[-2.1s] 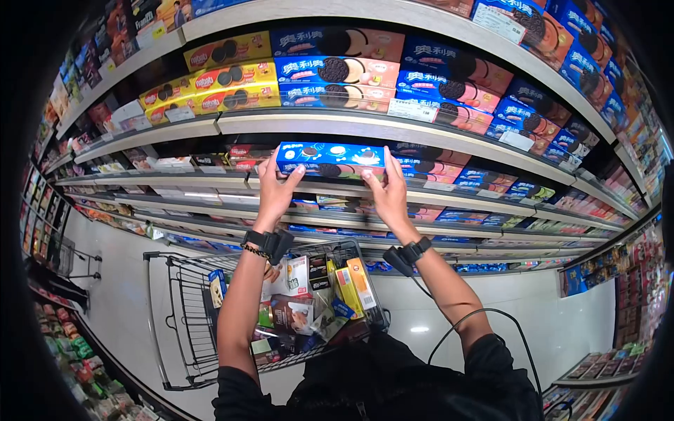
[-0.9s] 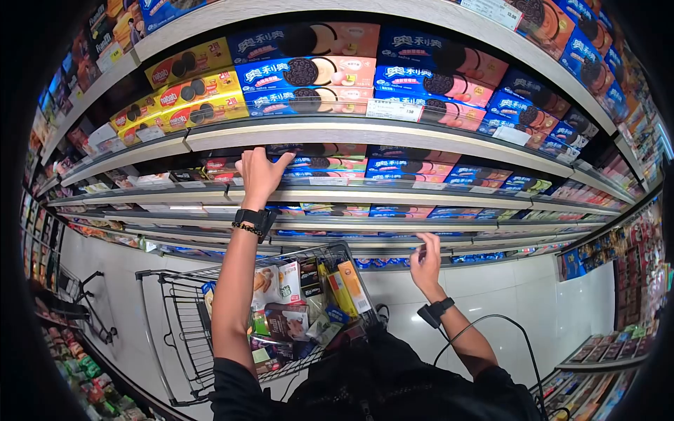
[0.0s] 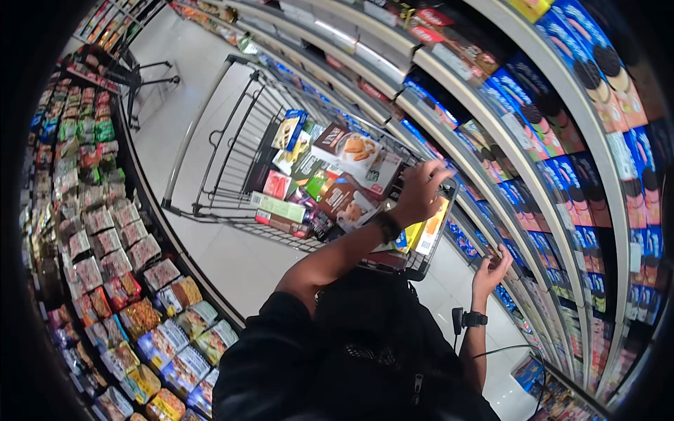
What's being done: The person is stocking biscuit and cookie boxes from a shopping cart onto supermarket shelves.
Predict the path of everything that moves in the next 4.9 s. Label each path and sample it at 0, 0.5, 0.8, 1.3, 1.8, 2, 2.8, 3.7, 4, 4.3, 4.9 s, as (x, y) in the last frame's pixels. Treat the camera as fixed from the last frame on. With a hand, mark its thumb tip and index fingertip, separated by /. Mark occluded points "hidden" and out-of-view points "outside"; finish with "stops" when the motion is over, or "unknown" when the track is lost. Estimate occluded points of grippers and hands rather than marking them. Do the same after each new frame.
long blue, pink and green Oreo box: (278, 207) (286, 206) (287, 202) (428, 188) (510, 242) (531, 258) (468, 251) (483, 280) (475, 287) (475, 282) (445, 176)
left hand: (427, 201)/(436, 183) (282, 229)/(298, 199) (288, 211)/(303, 187) (417, 163)/(425, 165) (519, 246)/(523, 215) (540, 251)/(544, 215) (458, 241)/(450, 229) (475, 134)/(476, 112) (475, 124)/(472, 116) (474, 118)/(471, 116) (426, 154)/(427, 136)
right hand: (490, 256)/(501, 243) (473, 254)/(482, 239) (468, 263)/(476, 250) (430, 246)/(473, 211) (508, 290)/(526, 271) (529, 295)/(548, 277) (494, 270)/(500, 254) (498, 307)/(493, 302) (488, 315)/(483, 311) (488, 309)/(487, 304) (460, 202)/(480, 192)

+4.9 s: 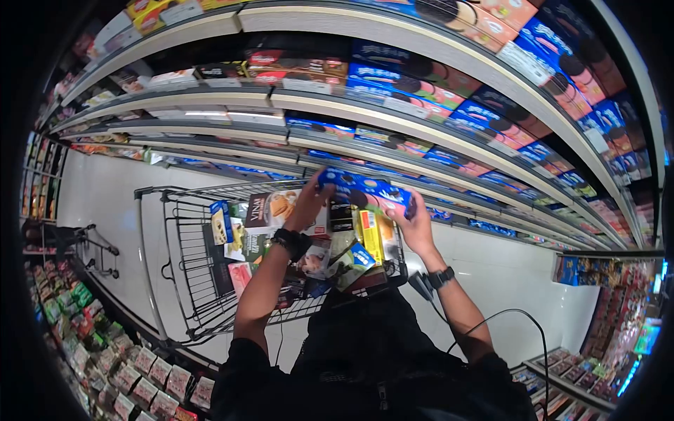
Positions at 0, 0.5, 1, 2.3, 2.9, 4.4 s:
long blue, pink and green Oreo box: (364, 193) (308, 134) (314, 130) (314, 125) stops
left hand: (334, 187)/(327, 169) (279, 128)/(272, 124) (281, 123)/(276, 119) (293, 120)/(279, 119) (295, 119)/(279, 115) (300, 113)/(286, 111)
right hand: (389, 211)/(403, 189) (340, 153)/(349, 128) (341, 145)/(352, 135) (345, 146)/(354, 135) (346, 146)/(355, 131) (340, 139)/(346, 124)

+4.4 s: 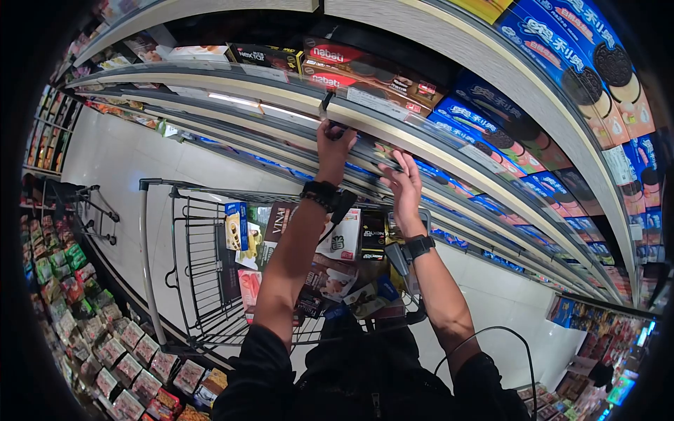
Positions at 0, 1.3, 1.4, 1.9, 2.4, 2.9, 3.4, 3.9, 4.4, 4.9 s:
right hand: (397, 171)/(403, 151) (442, 246)/(444, 230) (444, 252)/(446, 236) (444, 255)/(445, 241) (446, 260)/(446, 247) (448, 266)/(449, 251) (449, 264)/(450, 249) (459, 206)/(469, 190) (455, 213)/(455, 199) (448, 223)/(445, 207)

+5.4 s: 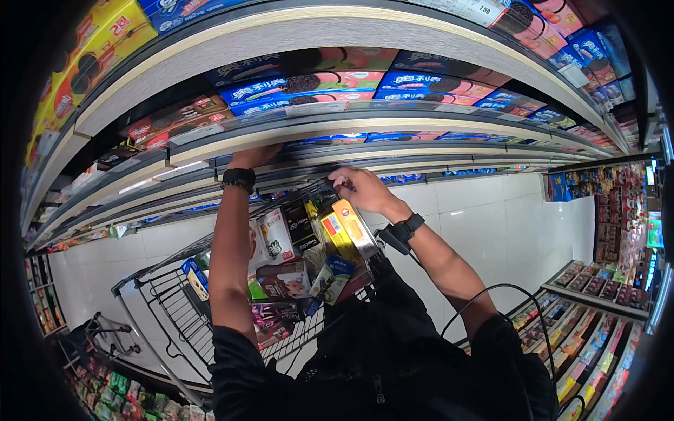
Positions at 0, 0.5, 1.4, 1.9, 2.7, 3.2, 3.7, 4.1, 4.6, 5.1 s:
small blue and pink Oreo wafer box: hidden hidden hidden hidden hidden (307, 311) (307, 311) (318, 303) (288, 315) (313, 315)
left hand: (282, 141)/(277, 124) (281, 141)/(275, 129) (280, 143)/(273, 137) (277, 139)/(270, 133) (241, 276)/(234, 252) (271, 344)/(264, 325) (301, 311)/(297, 295) (319, 306)/(313, 294) (278, 310)/(276, 304) (301, 306)/(302, 292)
right hand: (343, 190)/(333, 178) (353, 193)/(346, 181) (365, 195)/(355, 185) (364, 196)/(356, 186) (348, 234)/(340, 226) (352, 269)/(346, 262) (361, 273)/(352, 265) (362, 275)/(353, 268) (361, 273)/(351, 266) (329, 304)/(320, 288)

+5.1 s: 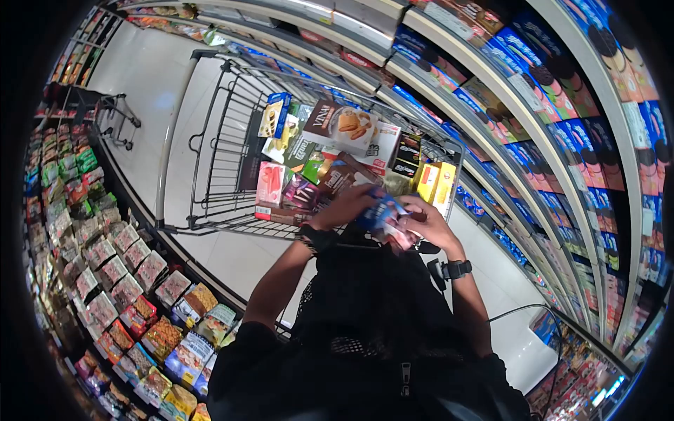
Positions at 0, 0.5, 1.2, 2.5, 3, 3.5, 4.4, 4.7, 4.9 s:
small blue and pink Oreo wafer box: (388, 219) (454, 234) (484, 276) (402, 285) (401, 236) (373, 204) (336, 155) (352, 153) (358, 166)
black Nextar boxes: (406, 156) (406, 156) (406, 156) (406, 156) (406, 156) (406, 156) outside outside outside
metal shopping cart: (314, 156) (326, 160) (302, 151) (279, 129) (268, 113) (255, 111) (231, 71) stops
left hand: (380, 204)/(384, 196) (362, 247)/(357, 238) (328, 227)/(320, 217) (316, 212)/(298, 207) (318, 212)/(320, 220) (297, 180)/(297, 173) outside outside outside
right hand: (403, 223)/(402, 206) (456, 221)/(454, 225) (489, 262)/(482, 264) (410, 267)/(410, 266) (402, 223)/(402, 226) (374, 185)/(379, 192) (350, 147)/(352, 157) (364, 147)/(362, 157) (373, 159)/(370, 168)

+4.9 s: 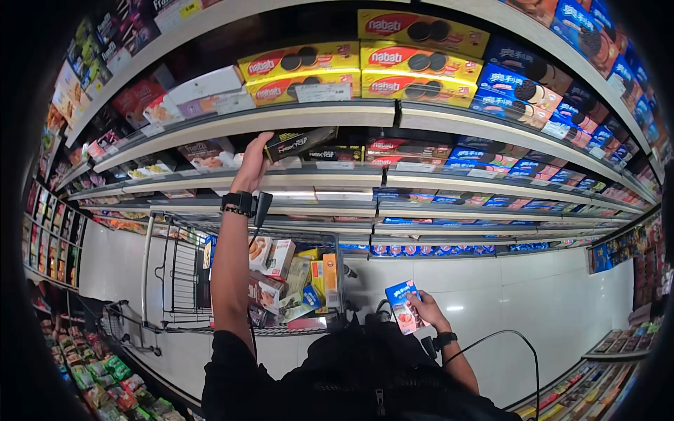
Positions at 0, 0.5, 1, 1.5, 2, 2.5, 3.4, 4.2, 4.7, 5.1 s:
small blue and pink Oreo wafer box: (405, 307) (420, 304) (424, 307) (421, 307) (384, 296) (304, 285) hidden hidden hidden hidden
black Nextar boxes: (300, 143) (316, 143) (315, 150) (320, 147) stops
brown and red Nabati box: (279, 351) (279, 351) (279, 351) (279, 351) (279, 351) (226, 323) (276, 235) (408, 195) (414, 160) (412, 146)
left hand: (269, 133)/(280, 137) (303, 145)/(295, 144) (310, 157)/(303, 144) (290, 163)/(273, 153) (207, 322)/(200, 310) (231, 323)/(233, 312) (252, 231)/(257, 219) (386, 186)/(376, 162) (388, 171)/(381, 137) (381, 153)/(365, 127)
right hand: (409, 295)/(409, 300) (424, 292)/(423, 296) (429, 292)/(429, 297) (424, 293)/(421, 298) (381, 285)/(382, 289) (307, 273)/(310, 269) (290, 265)/(298, 228) (442, 214)/(461, 182) (449, 180)/(461, 147) (453, 165)/(463, 138)

